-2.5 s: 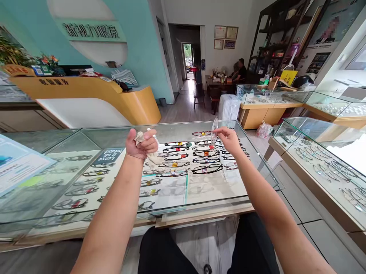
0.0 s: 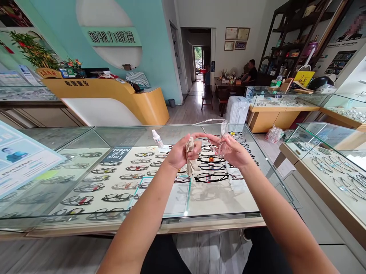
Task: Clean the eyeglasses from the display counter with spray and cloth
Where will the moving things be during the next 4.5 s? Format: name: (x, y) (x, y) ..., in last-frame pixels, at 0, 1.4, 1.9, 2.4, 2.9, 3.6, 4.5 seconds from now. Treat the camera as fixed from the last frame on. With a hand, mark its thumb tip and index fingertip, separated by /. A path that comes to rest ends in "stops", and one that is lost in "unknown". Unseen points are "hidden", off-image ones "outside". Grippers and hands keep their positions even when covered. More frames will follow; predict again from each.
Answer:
clear-framed eyeglasses: (222, 135) (235, 130) (232, 133) (225, 137) (216, 140) (211, 142) (219, 138)
beige cleaning cloth: (190, 154) hidden hidden (152, 155) stops
small white spray bottle: (158, 139) (158, 139) (153, 137) (186, 136) (195, 142) (198, 145) (186, 137)
left hand: (191, 131)/(202, 137) (157, 140)/(146, 137) (159, 138)/(155, 138) (192, 140)/(192, 135) (188, 127)/(200, 141) (204, 141)/(201, 149) (192, 134)/(189, 140)
right hand: (224, 138)/(224, 143) (237, 131)/(236, 134) (235, 135)/(235, 136) (225, 139)/(228, 142) (216, 145)/(221, 147) (209, 151)/(214, 152) (220, 141)/(223, 145)

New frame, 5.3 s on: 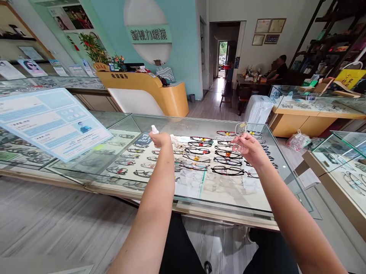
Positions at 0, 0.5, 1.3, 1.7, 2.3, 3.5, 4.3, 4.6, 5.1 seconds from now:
clear-framed eyeglasses: (239, 136) (239, 136) (241, 135) (241, 133) (243, 133) (242, 131) (242, 130) (247, 130) (244, 130)
beige cleaning cloth: (176, 144) (179, 137) (184, 127) (217, 143) (221, 142) (229, 151) (233, 149) (231, 144) (229, 144)
left hand: (161, 136)/(154, 131) (163, 123)/(156, 116) (186, 123)/(181, 118) (220, 131)/(221, 133) (228, 135)/(224, 135) (232, 136)/(224, 141) (234, 138)/(230, 136) (226, 131)/(226, 136) (225, 131)/(225, 135)

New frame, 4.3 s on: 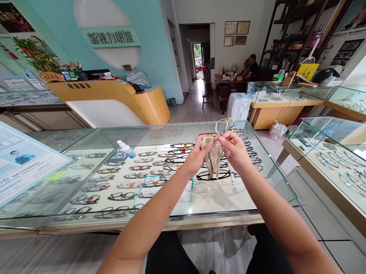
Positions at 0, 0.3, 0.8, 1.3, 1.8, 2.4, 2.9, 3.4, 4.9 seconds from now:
clear-framed eyeglasses: (220, 132) (225, 131) (222, 132) (221, 132) (224, 131) (211, 144) stops
beige cleaning cloth: (213, 155) (210, 149) (208, 149) (206, 149) (209, 150) (202, 164) stops
left hand: (214, 141)/(211, 139) (204, 135)/(207, 139) (204, 135)/(206, 138) (202, 135)/(202, 140) (205, 137)/(204, 141) (210, 149)/(207, 154) (210, 150)/(206, 156) (210, 148)/(207, 152) (210, 157)/(210, 152)
right hand: (219, 138)/(223, 140) (223, 136)/(227, 138) (218, 140)/(223, 141) (217, 140)/(222, 142) (222, 137)/(226, 140) (213, 159)/(218, 157) (210, 160)/(215, 159) (211, 156)/(215, 155) (209, 156)/(212, 155)

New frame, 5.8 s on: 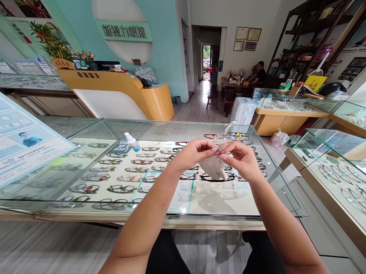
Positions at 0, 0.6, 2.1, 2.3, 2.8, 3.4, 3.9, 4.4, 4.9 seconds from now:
clear-framed eyeglasses: (221, 145) (237, 136) (241, 131) (239, 132) (239, 133) (235, 134) (233, 135) stops
beige cleaning cloth: (213, 165) (221, 158) (218, 150) (216, 150) (218, 152) (216, 152) (221, 154) (224, 156) (225, 153)
left hand: (222, 152)/(213, 155) (219, 157)/(215, 149) (216, 143)/(209, 132) (213, 139)/(214, 143) (213, 140)/(211, 146) (216, 138)/(204, 148) (224, 145)/(215, 152) (232, 150)/(220, 144) (236, 157)/(229, 154)
right hand: (220, 157)/(224, 156) (237, 143)/(241, 146) (242, 134)/(243, 139) (239, 139)/(241, 142) (239, 139)/(241, 142) (235, 136)/(235, 141) (232, 137)/(233, 142) stops

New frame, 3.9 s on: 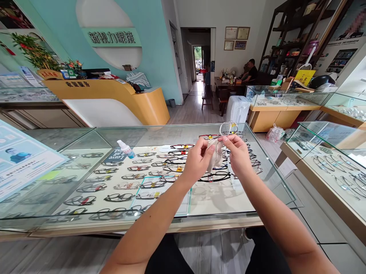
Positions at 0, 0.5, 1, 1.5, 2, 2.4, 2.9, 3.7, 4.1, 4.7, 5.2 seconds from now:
clear-framed eyeglasses: (224, 135) (221, 136) (222, 135) (218, 137) (217, 136) (220, 135) (224, 132) (210, 143) (208, 146) stops
beige cleaning cloth: (214, 154) (218, 156) (218, 153) (214, 154) (212, 152) (216, 154) (210, 156) (204, 151) (202, 157) stops
left hand: (216, 145)/(208, 152) (225, 149)/(213, 144) (229, 155)/(223, 153) (224, 150)/(221, 150) (223, 149)/(222, 147) (223, 153)/(223, 150) (203, 138)/(211, 147) (204, 138)/(203, 148) (208, 140)/(206, 148) (206, 140)/(201, 152) (207, 142)/(201, 152)
right hand: (223, 137)/(225, 142) (220, 140)/(222, 144) (223, 138)/(224, 144) (217, 141)/(215, 148) (219, 140)/(213, 144) (221, 139)/(216, 142) (227, 137)/(224, 140) (210, 151)/(213, 155) (208, 154)/(210, 160) (209, 157)/(205, 161) (209, 157)/(205, 161)

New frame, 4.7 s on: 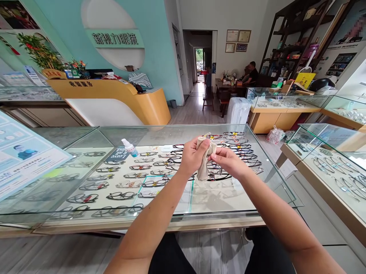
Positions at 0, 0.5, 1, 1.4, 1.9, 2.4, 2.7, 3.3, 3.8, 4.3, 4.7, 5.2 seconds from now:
clear-framed eyeglasses: (210, 147) (211, 147) (210, 148) (216, 139) (208, 147) (211, 140) (229, 121) (225, 91) (222, 82) (211, 74) (216, 72) (213, 74)
beige cleaning cloth: (205, 156) (204, 157) (204, 157) (202, 144) (197, 142) (211, 140) (199, 149) (198, 105) (181, 100) (169, 92) stops
left hand: (210, 139)/(204, 150) (211, 140)/(204, 151) (207, 137)/(204, 152) (190, 127)/(201, 124) (184, 127)/(193, 119) (203, 137)/(210, 128) (195, 125)/(204, 128) (232, 109)/(211, 74) (216, 98)/(188, 61) (207, 83)/(179, 57) (204, 85)/(183, 66) (202, 84)/(182, 65)
right hand: (212, 155)/(208, 160) (213, 155)/(208, 160) (211, 155)/(207, 160) (217, 145)/(216, 149) (206, 156)/(207, 160) (210, 147)/(210, 151) (233, 127)/(228, 131) (234, 94)/(234, 109) (237, 92)/(247, 70) (230, 91)/(243, 65) (237, 86)/(248, 63) (236, 87)/(240, 66)

